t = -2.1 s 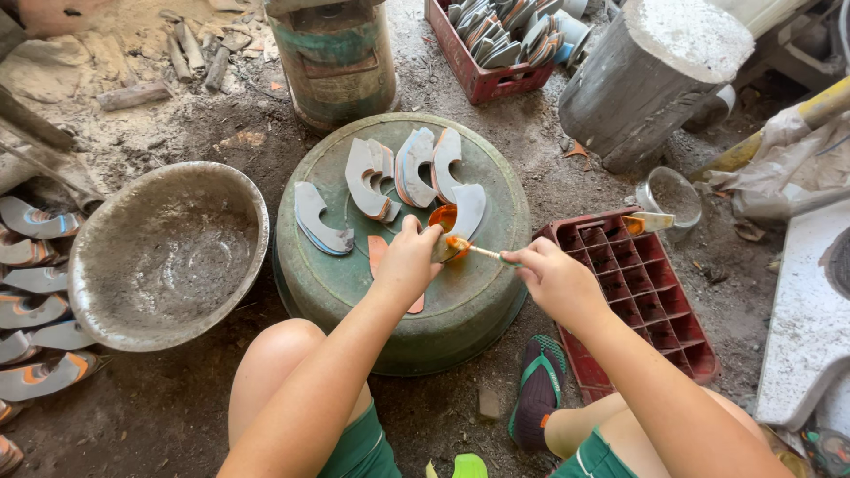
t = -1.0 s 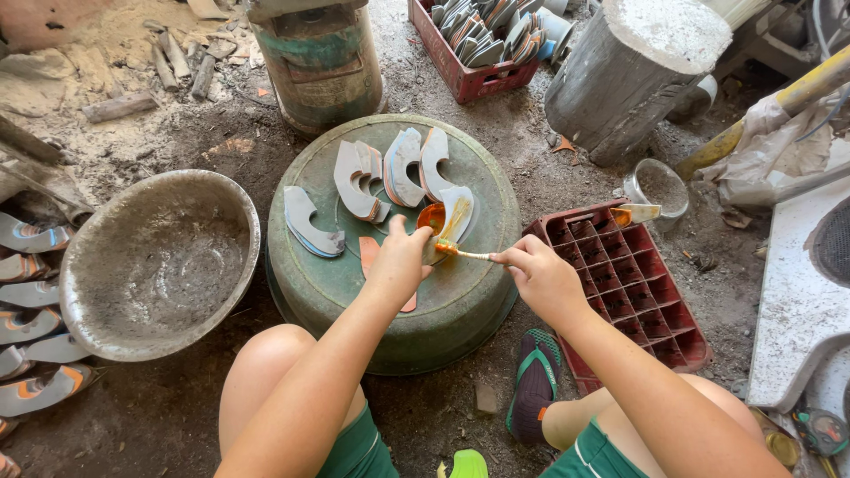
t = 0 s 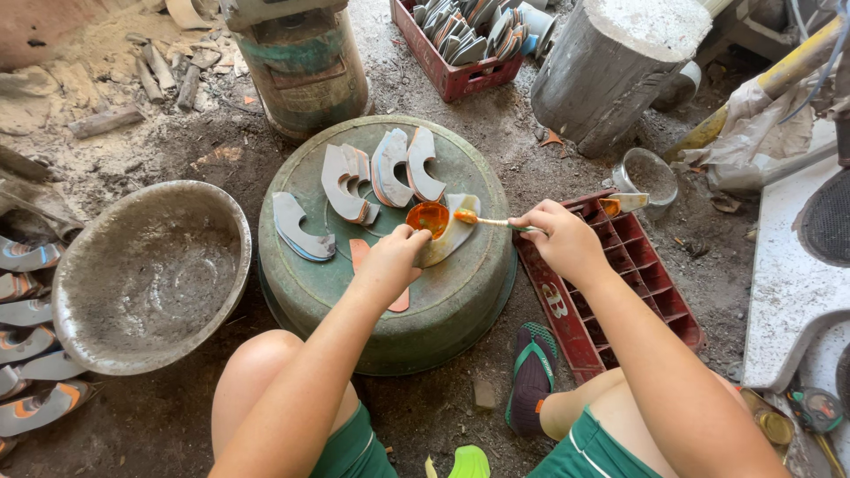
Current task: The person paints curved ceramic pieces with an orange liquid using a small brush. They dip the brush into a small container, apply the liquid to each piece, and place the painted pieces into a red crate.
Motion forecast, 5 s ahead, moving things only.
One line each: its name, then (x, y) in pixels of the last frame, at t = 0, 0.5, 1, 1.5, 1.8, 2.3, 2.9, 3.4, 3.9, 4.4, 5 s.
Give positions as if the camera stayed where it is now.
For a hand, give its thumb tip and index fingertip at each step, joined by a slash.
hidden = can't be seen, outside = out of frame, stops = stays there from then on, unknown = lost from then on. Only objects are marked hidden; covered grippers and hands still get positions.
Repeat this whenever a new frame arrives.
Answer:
curved grey piece coated with glue: (456, 231) (457, 227) (449, 224) (436, 219) (442, 222) (422, 225) (415, 231) (414, 234) (414, 231) (380, 220) (387, 225)
green and white toothbrush: (495, 222) (504, 196) (484, 220) (475, 234) (483, 219) (503, 187) (462, 230) (473, 216) (455, 227) (438, 219) (440, 224)
left hand: (416, 275)/(429, 234) (413, 274)/(425, 233) (419, 271)/(424, 228) (416, 265)/(413, 227) (424, 270)/(419, 232) (406, 229)/(434, 224) (395, 238)/(426, 229) (396, 239)/(424, 234) (396, 235)/(422, 229) (368, 229)/(387, 217) (383, 229)/(396, 222)
right hand: (527, 230)/(515, 220) (532, 217)/(521, 207) (522, 226)/(512, 219) (504, 249)/(493, 243) (513, 233)/(503, 227) (524, 224)/(520, 202) (485, 246)/(481, 232) (487, 242)/(485, 226) (483, 247)/(474, 231) (456, 223)/(456, 224) (462, 221)/(461, 224)

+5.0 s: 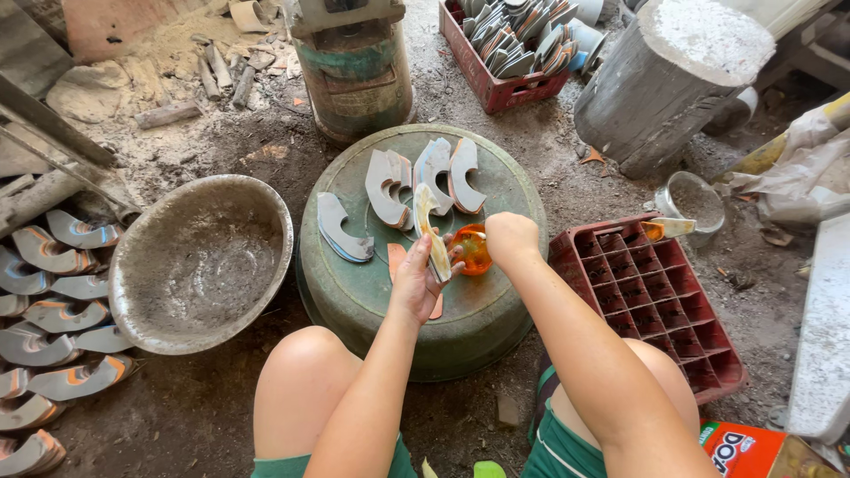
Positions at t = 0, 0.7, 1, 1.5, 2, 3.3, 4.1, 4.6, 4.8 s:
curved grey piece coated with glue: (428, 232) (448, 248) (445, 250) (443, 245) (458, 249) (443, 239) (454, 239) stops
green and white toothbrush: (477, 235) (478, 265) (511, 244) (533, 226) (518, 222) (519, 225) (493, 253) (506, 224) (536, 218)
left hand: (424, 237)/(436, 230) (451, 254)/(456, 248) (446, 255)/(451, 252) (430, 253)/(453, 245) (440, 256)/(470, 250) (426, 248)/(454, 239) (433, 245)/(468, 239) (440, 248)/(468, 242) (440, 252)/(467, 242)
right hand: (499, 234)/(498, 236) (498, 261)/(497, 262) (529, 254)/(534, 250) (564, 255)/(553, 236) (534, 249)/(531, 234) (535, 253)/(533, 239) (522, 270)/(513, 256) (528, 248)/(527, 235) (550, 237)/(550, 227)

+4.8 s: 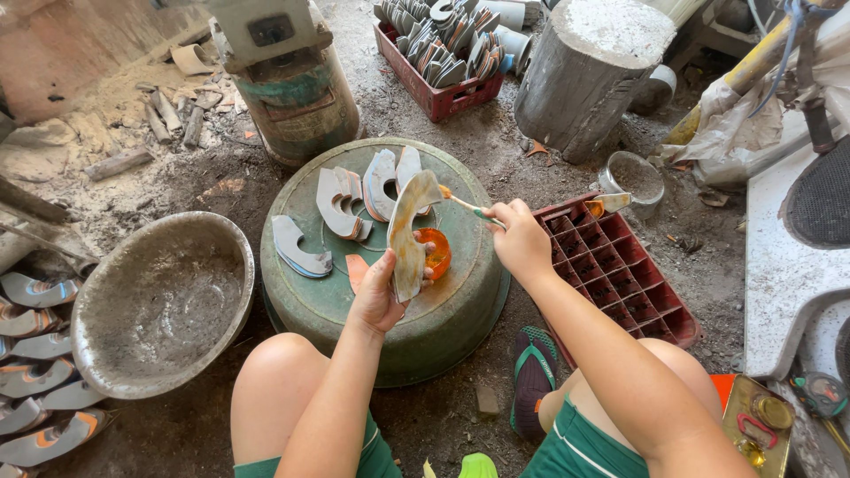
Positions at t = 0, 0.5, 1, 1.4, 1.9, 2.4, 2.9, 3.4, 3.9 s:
curved grey piece coated with glue: (402, 236) (400, 238) (404, 243) (390, 237) (402, 238) (393, 234) (390, 234) (391, 237) (394, 210)
green and white toothbrush: (473, 207) (429, 237) (458, 208) (454, 220) (473, 182) (454, 207) (432, 223) (438, 225) (451, 241)
left hand: (387, 250)/(413, 239) (384, 246)/(410, 240) (389, 249)/(415, 240) (375, 246)/(400, 233) (386, 248)/(412, 236) (377, 244)/(403, 231) (372, 241)/(398, 230) (376, 243)/(400, 233) (403, 238)/(397, 216)
right hand: (489, 222)/(487, 213) (463, 250)/(452, 238) (477, 229)/(474, 217) (470, 241)/(470, 227) (485, 212)/(486, 201) (470, 227)/(467, 215) (462, 240)/(454, 226) (470, 238)/(459, 225) (465, 247)/(477, 243)

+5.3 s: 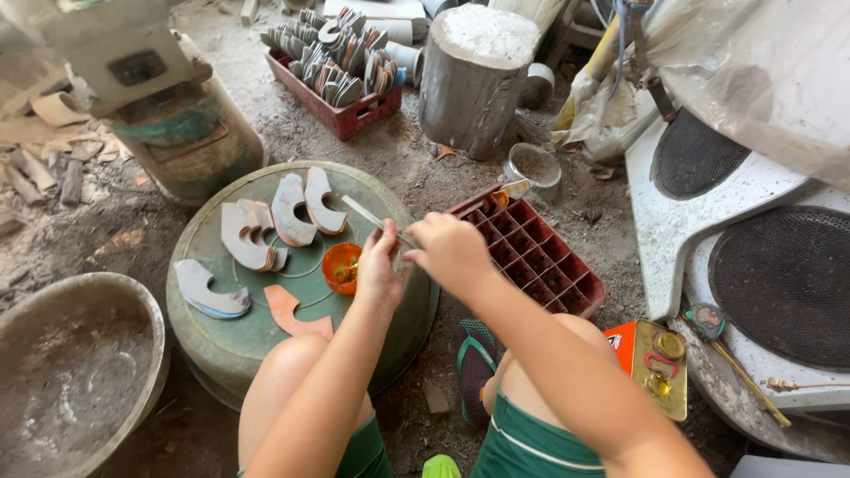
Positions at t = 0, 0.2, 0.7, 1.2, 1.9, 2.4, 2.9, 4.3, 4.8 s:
curved grey piece coated with glue: (376, 220) (434, 221) (454, 242) (443, 230) (439, 244) (463, 249) (460, 245) (465, 239) (468, 239)
left hand: (388, 218)/(392, 215) (443, 212)/(447, 216) (486, 213)/(487, 223) (466, 214)/(462, 209) (473, 209)/(488, 177) (501, 210)/(527, 176) (504, 200)/(503, 196) (510, 194)/(509, 194) (513, 194)/(513, 195)
right hand: (405, 255)/(412, 234) (485, 228)/(492, 219) (529, 277)/(529, 275) (528, 267)/(525, 265) (523, 263)/(520, 263) (518, 251)/(516, 251) (521, 257)/(517, 257) stops

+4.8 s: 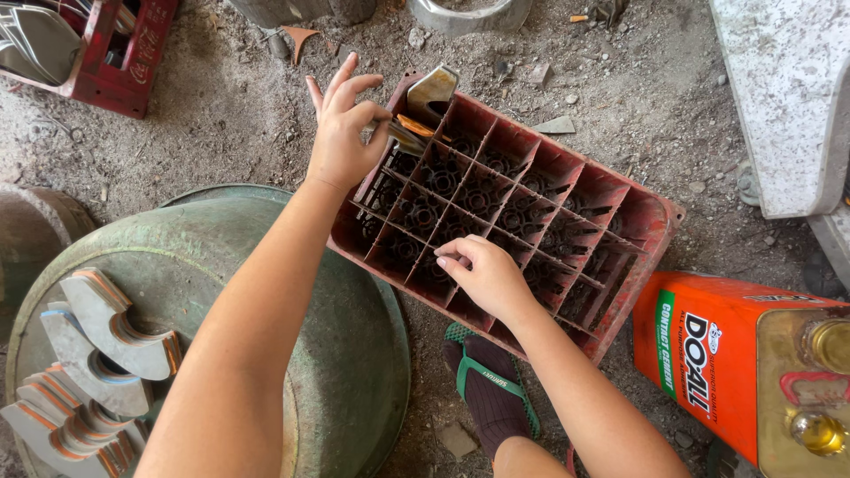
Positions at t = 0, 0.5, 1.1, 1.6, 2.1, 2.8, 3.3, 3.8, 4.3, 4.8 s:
curved grey piece coated with glue: (402, 135) (396, 125) (391, 127) (391, 124) (396, 126) outside stops
green and white toothbrush: hidden hidden hidden hidden hidden (210, 475) outside (239, 476) outside outside
small orange cup: (289, 359) (289, 359) (289, 359) (289, 359) (289, 359) (289, 359) (289, 359) (252, 437) (228, 453) (215, 458)
left hand: (381, 121)/(382, 127) (360, 91)/(361, 51) (362, 94)/(366, 86) (368, 116)/(376, 103) (370, 118)/(382, 106) outside (289, 420)/(247, 408) (301, 460)/(188, 455) (266, 460)/outside (252, 464)/outside
right hand: (441, 262)/(441, 255) (441, 260)/(441, 254) (452, 179)/(457, 171) (404, 126)/(413, 113) (409, 115)/(418, 114) (528, 265)/(528, 248) (268, 474)/(266, 453) (277, 449)/(266, 444) outside outside

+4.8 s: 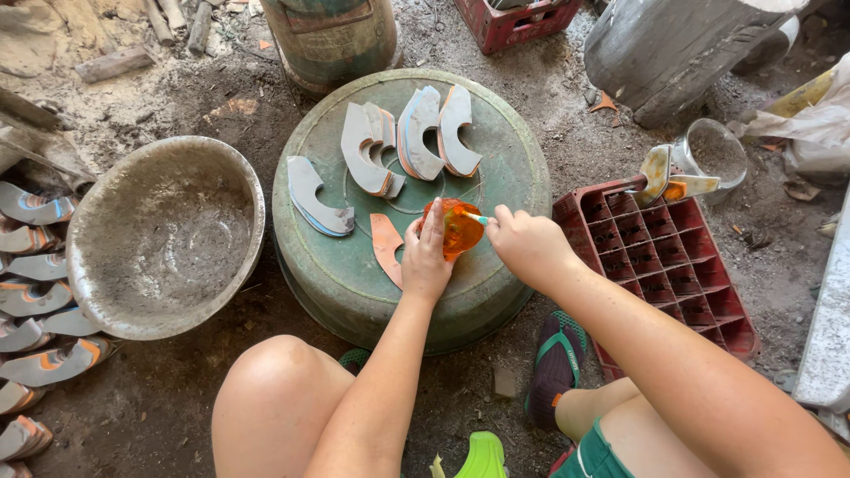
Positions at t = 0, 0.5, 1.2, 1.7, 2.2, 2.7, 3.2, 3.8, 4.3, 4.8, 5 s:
green and white toothbrush: (477, 218) (478, 233) (484, 236) (485, 216) (463, 234) (478, 235) (521, 223) (487, 246) (542, 209) (547, 202) (526, 185)
small orange cup: (454, 227) (459, 224) (461, 227) (460, 226) (454, 224) (452, 225) (462, 229) (471, 236) (462, 221) (465, 227) (470, 225)
left hand: (459, 252)/(440, 203) (456, 248)/(450, 200) (459, 253)/(439, 204) (459, 251)/(440, 202) (457, 246)/(429, 202) (449, 251)/(429, 202) (475, 264)/(410, 205) (469, 268)/(447, 211) (476, 256)/(413, 201) (471, 263)/(426, 206) (455, 255)/(426, 199)
right hand: (506, 238)/(503, 231) (510, 246)/(505, 241) (505, 246)/(501, 241) (524, 234)/(514, 231) (491, 256)/(488, 250) (504, 245)/(498, 237) (550, 236)/(540, 223) (509, 258)/(506, 248) (582, 222)/(569, 208) (587, 216)/(572, 207) (557, 204)/(549, 196)

